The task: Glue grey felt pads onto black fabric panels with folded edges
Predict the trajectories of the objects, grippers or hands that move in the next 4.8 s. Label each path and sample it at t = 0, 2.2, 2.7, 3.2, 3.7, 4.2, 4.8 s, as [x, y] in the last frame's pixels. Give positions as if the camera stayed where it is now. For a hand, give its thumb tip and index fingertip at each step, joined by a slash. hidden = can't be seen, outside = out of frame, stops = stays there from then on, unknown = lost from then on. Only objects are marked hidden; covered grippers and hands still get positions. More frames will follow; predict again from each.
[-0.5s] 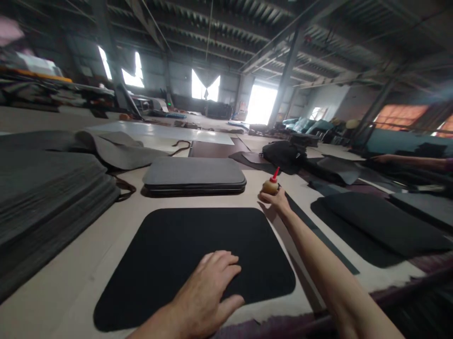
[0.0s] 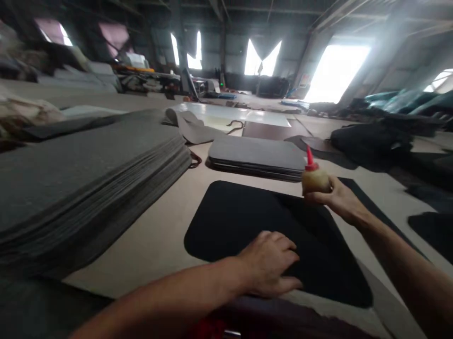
glue bottle with red nozzle: hidden [215, 223] [215, 218] [215, 212] [222, 197] [231, 177] [248, 171]

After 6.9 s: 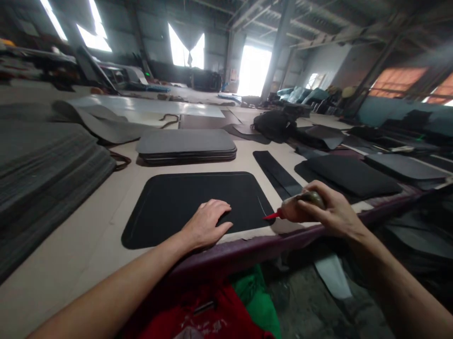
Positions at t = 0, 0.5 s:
glue bottle with red nozzle: [299, 207] [240, 203]
left hand: [229, 222]/[232, 210] [205, 196]/[213, 193]
right hand: [297, 201]/[303, 197] [240, 198]/[243, 191]

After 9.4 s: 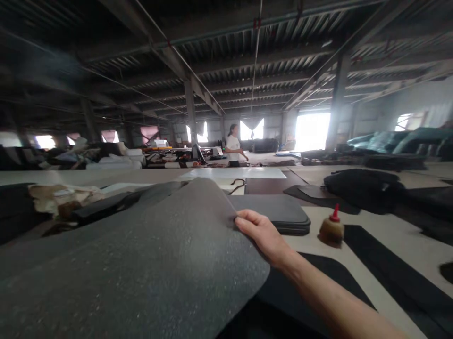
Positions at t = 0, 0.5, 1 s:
grey speckled felt pad: [145, 264] [224, 250] [276, 281]
right hand: [235, 220]/[232, 223] [320, 217]/[321, 217] [366, 285]/[373, 294]

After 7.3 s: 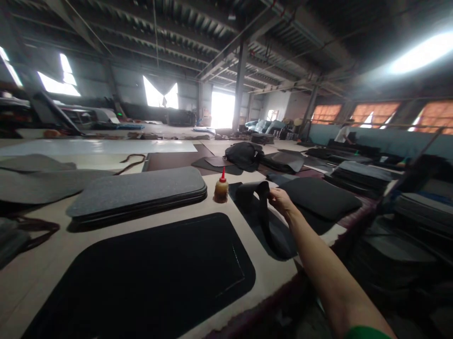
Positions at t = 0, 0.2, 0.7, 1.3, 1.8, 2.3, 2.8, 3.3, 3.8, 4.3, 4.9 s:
black fabric strip: [260, 212] [261, 208] [262, 201] [257, 199] [270, 210] [270, 199] [267, 212] [268, 219] [272, 219] [275, 214] [290, 205]
right hand: [263, 188]/[265, 194] [263, 186]/[266, 193] [257, 173]/[261, 177] [273, 180]/[276, 184] [280, 193]/[282, 195] [281, 191]/[283, 193] [280, 199]/[279, 201] [280, 202]/[281, 204] [285, 191]/[281, 198] [291, 190]/[285, 196] [303, 172]/[301, 180]

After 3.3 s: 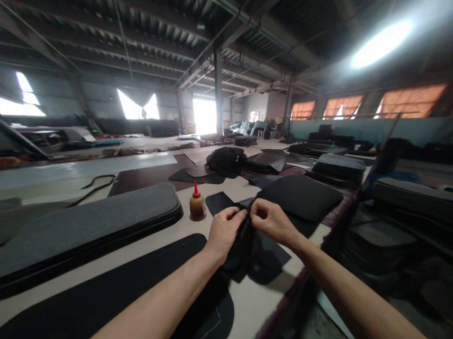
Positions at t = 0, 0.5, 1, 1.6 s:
black fabric strip: [242, 240] [246, 239] [247, 235] [263, 221]
left hand: [250, 210]/[248, 217] [254, 209]/[246, 212] [254, 207]/[248, 204] [267, 224]/[258, 236]
right hand: [253, 218]/[256, 220] [258, 204]/[256, 211] [261, 204]/[258, 209] [271, 182]/[273, 188]

